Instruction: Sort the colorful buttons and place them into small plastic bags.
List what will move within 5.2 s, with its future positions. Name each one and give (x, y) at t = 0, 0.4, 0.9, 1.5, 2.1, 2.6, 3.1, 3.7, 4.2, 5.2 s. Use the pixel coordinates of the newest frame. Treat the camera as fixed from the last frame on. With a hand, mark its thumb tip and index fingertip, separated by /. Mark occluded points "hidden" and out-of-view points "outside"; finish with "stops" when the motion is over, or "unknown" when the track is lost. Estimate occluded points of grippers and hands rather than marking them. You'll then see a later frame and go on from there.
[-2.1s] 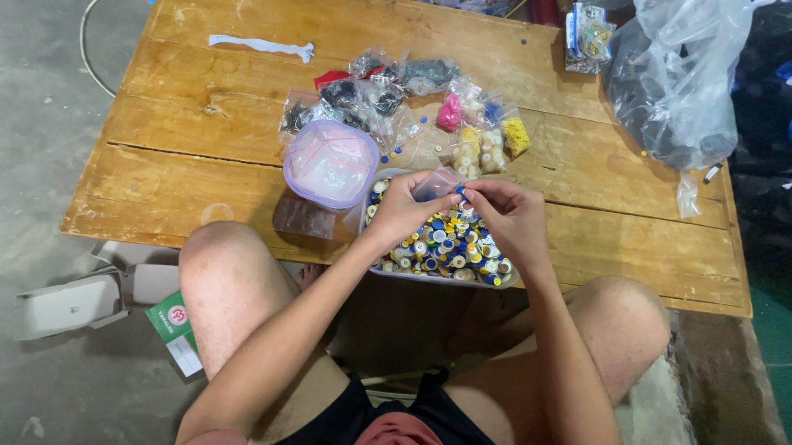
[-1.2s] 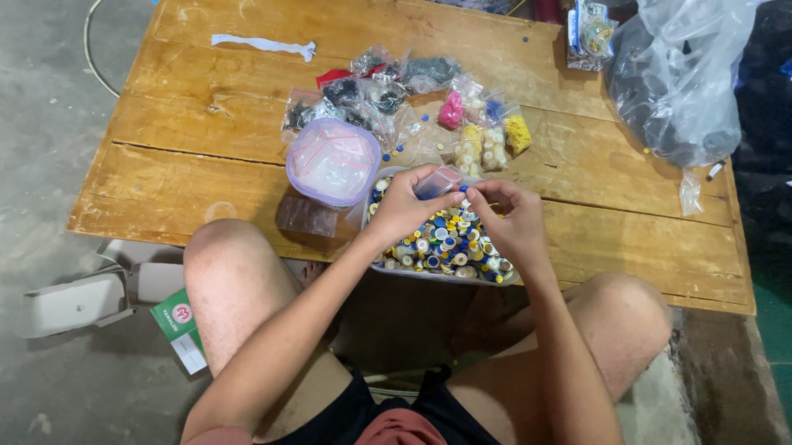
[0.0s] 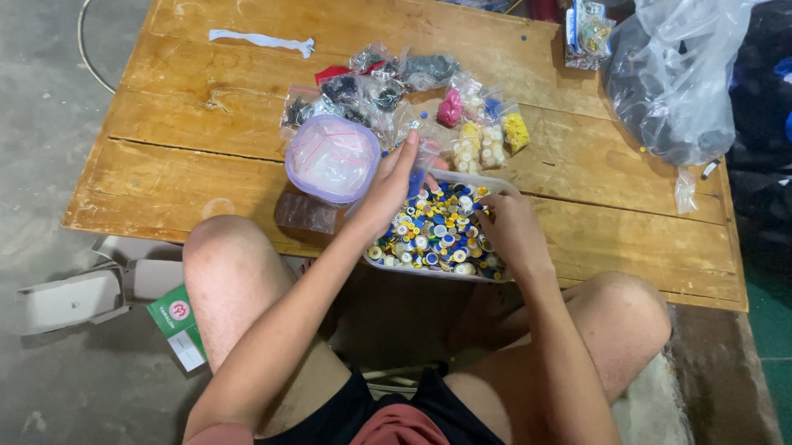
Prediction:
small clear zip bag of blue buttons: (421, 168) (419, 170) (436, 194) (426, 170) (414, 164) (412, 164) (413, 168) (424, 173) (425, 178) (428, 180)
blue button: hidden (475, 198) (469, 183) hidden hidden hidden hidden hidden hidden hidden
small bunch of blue buttons: hidden hidden hidden hidden hidden hidden hidden (444, 198) (434, 201) (461, 182)
left hand: (414, 135)/(442, 150) (413, 136)/(437, 151) (470, 187)/(471, 183) (424, 142)/(445, 147) (409, 130)/(430, 137) (405, 127)/(429, 137) (408, 133)/(431, 145) (424, 142)/(439, 157) (426, 144)/(441, 155) (452, 195)/(447, 163)
right hand: (477, 213)/(477, 204) (480, 203)/(477, 198) (475, 186)/(468, 175) (467, 194)/(470, 189) (456, 211)/(461, 207) (457, 194)/(445, 192) (447, 200)/(444, 195) (436, 202)/(437, 195) (425, 206)/(429, 197) (455, 182)/(458, 178)

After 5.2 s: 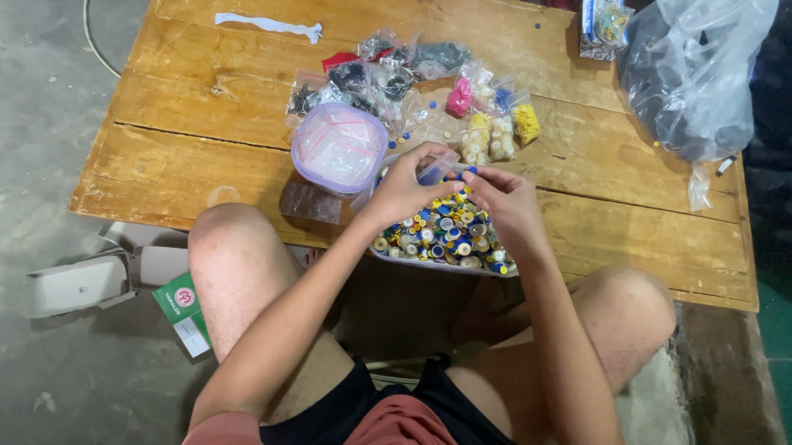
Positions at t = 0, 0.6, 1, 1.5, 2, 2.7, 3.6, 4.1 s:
small clear zip bag of blue buttons: (436, 171) (432, 168) (431, 165) (429, 164) (433, 173) (445, 183) (454, 186) (463, 188)
left hand: (459, 186)/(454, 153) (450, 178)/(449, 153) (455, 177)/(450, 152) (453, 178)/(446, 150) (469, 166)/(465, 166) (473, 192)/(465, 173) (482, 184)/(478, 184) (490, 186)/(485, 188)
right hand: (462, 174)/(466, 169) (467, 169)/(465, 167) (462, 170)/(460, 166) (463, 167)/(458, 166) (483, 165)/(479, 167) (462, 184)/(461, 174) (480, 186)/(469, 171) (494, 186)/(482, 168)

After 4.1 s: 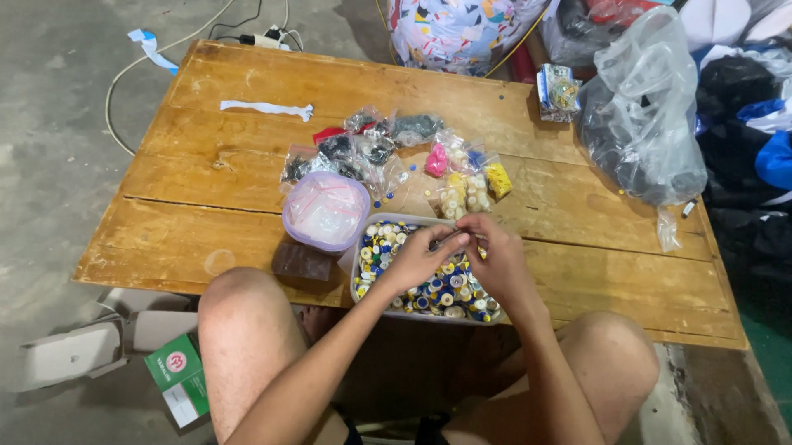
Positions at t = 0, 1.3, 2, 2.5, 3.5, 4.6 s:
small clear zip bag of blue buttons: (442, 241) (394, 215) (393, 216) (401, 223) stops
left hand: (465, 238)/(463, 240) (376, 171)/(412, 194) (380, 174)/(411, 188) (407, 191)/(417, 198) (408, 194)/(419, 201) (414, 195)/(420, 201)
right hand: (469, 238)/(456, 222) (410, 278)/(415, 238) (443, 256)/(435, 235) (455, 251)/(453, 243) (439, 264)/(433, 256) (424, 288)/(423, 279)

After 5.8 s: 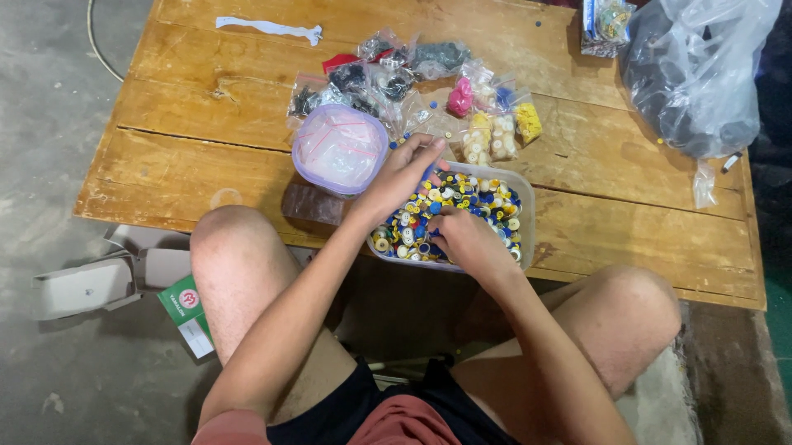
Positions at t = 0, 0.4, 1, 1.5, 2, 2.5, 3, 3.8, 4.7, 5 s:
left hand: (443, 140)/(445, 147) (444, 142)/(447, 149) (444, 141)/(447, 149) (447, 142)/(448, 150) (446, 142)/(449, 151) (449, 144)/(449, 152) (447, 147)/(448, 153) (461, 166)/(463, 148) (459, 176)/(462, 154) (458, 180)/(462, 162)
right hand: (433, 241)/(432, 229) (431, 239)/(434, 230) (440, 238)/(441, 237) (434, 243)/(431, 233) (435, 241)/(432, 229) (435, 241)/(433, 231) (434, 225)/(430, 223) (467, 174)/(465, 163) (467, 176)/(467, 164) (462, 184)/(465, 170)

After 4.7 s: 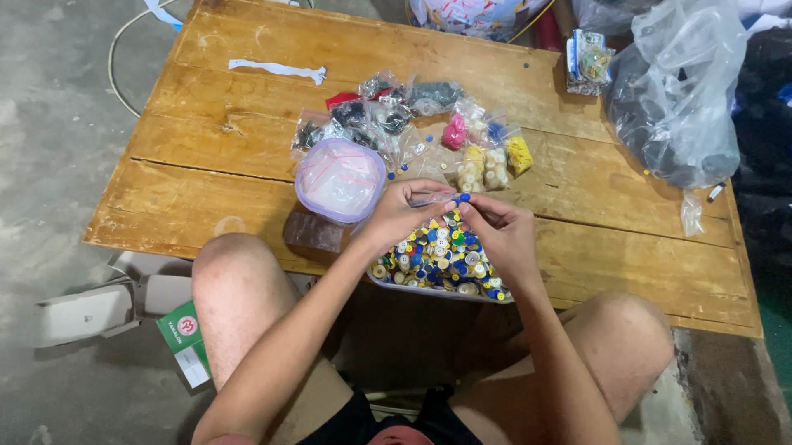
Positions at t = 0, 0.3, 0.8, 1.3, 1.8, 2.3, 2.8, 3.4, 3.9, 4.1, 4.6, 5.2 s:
small clear zip bag of blue buttons: (429, 199) (429, 200) (433, 205) (436, 210) (437, 214) (434, 220) (423, 207) (438, 210) stops
small bunch of blue buttons: hidden hidden hidden hidden hidden hidden hidden hidden hidden (472, 233) (468, 213) (459, 211)
left hand: (453, 207)/(455, 186) (452, 210)/(455, 193) (458, 208)/(461, 203) (464, 216)/(460, 216) (462, 220)/(465, 218) (451, 190)/(460, 204) (423, 160)/(441, 177) (456, 222)/(461, 200) (459, 209)/(450, 199) (461, 206)/(452, 197) (461, 208)/(452, 199) (457, 218)/(460, 190)
right hand: (460, 207)/(460, 195) (456, 214)/(458, 201) (474, 199)/(476, 187) (458, 212)/(452, 204) (461, 217)/(446, 210) (482, 206)/(466, 196) (472, 239)/(465, 233) (461, 224)/(460, 210) (474, 229)/(462, 224) (468, 236)/(462, 226) (471, 214)/(466, 204) (459, 215)/(459, 204)

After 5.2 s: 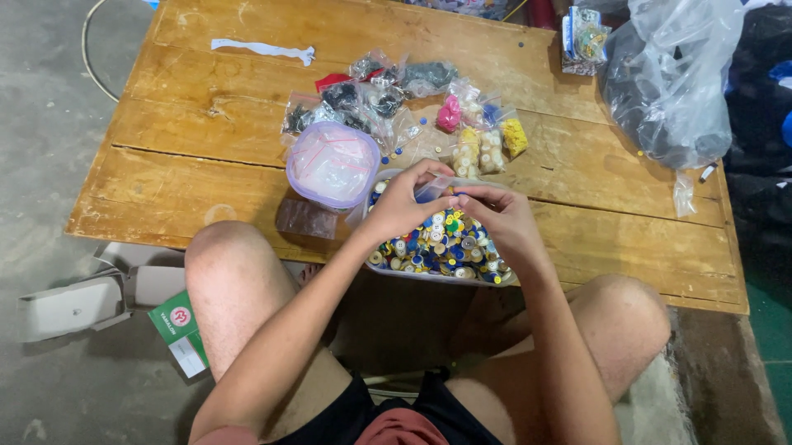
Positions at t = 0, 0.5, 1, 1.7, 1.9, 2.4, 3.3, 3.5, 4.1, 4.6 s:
small clear zip bag of blue buttons: (433, 189) (424, 183) (422, 188) (422, 183) (422, 185) (432, 193) (437, 207) (446, 196) (458, 198) (452, 192)
small bunch of blue buttons: (455, 194) (452, 193) (463, 191) (463, 190) (447, 194) (457, 188) (480, 176) hidden hidden hidden
left hand: (453, 201)/(456, 172) (442, 198)/(447, 167) (430, 198)/(437, 181) (433, 196)/(439, 177) (440, 196)/(445, 177) (445, 196)/(459, 179) (460, 172)/(466, 184) (470, 188)/(469, 196) (487, 188)/(471, 209) (475, 181)/(466, 202)
right hand: (456, 198)/(455, 187) (456, 192)/(456, 186) (459, 193)/(461, 184) (464, 192)/(461, 182) (449, 195)/(448, 187) (447, 199)/(445, 190) (485, 174)/(480, 163) (466, 194)/(465, 180) (470, 201)/(473, 212) (470, 194)/(463, 199)

